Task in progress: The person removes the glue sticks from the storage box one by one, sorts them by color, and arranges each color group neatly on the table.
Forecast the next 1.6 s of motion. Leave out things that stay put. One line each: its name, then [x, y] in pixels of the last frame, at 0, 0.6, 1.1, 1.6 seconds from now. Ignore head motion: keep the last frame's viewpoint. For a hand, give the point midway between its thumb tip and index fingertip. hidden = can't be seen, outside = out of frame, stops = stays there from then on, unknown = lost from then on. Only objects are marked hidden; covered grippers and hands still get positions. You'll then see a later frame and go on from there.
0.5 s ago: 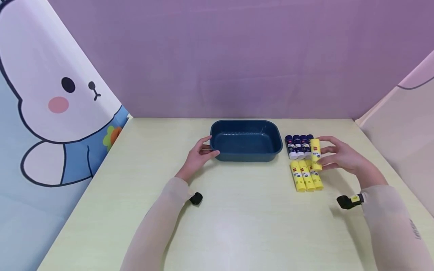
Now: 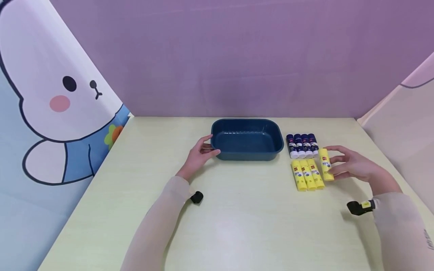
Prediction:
yellow glue stick: [326, 164] [327, 173] stops
right hand: [325, 160] [325, 169] stops

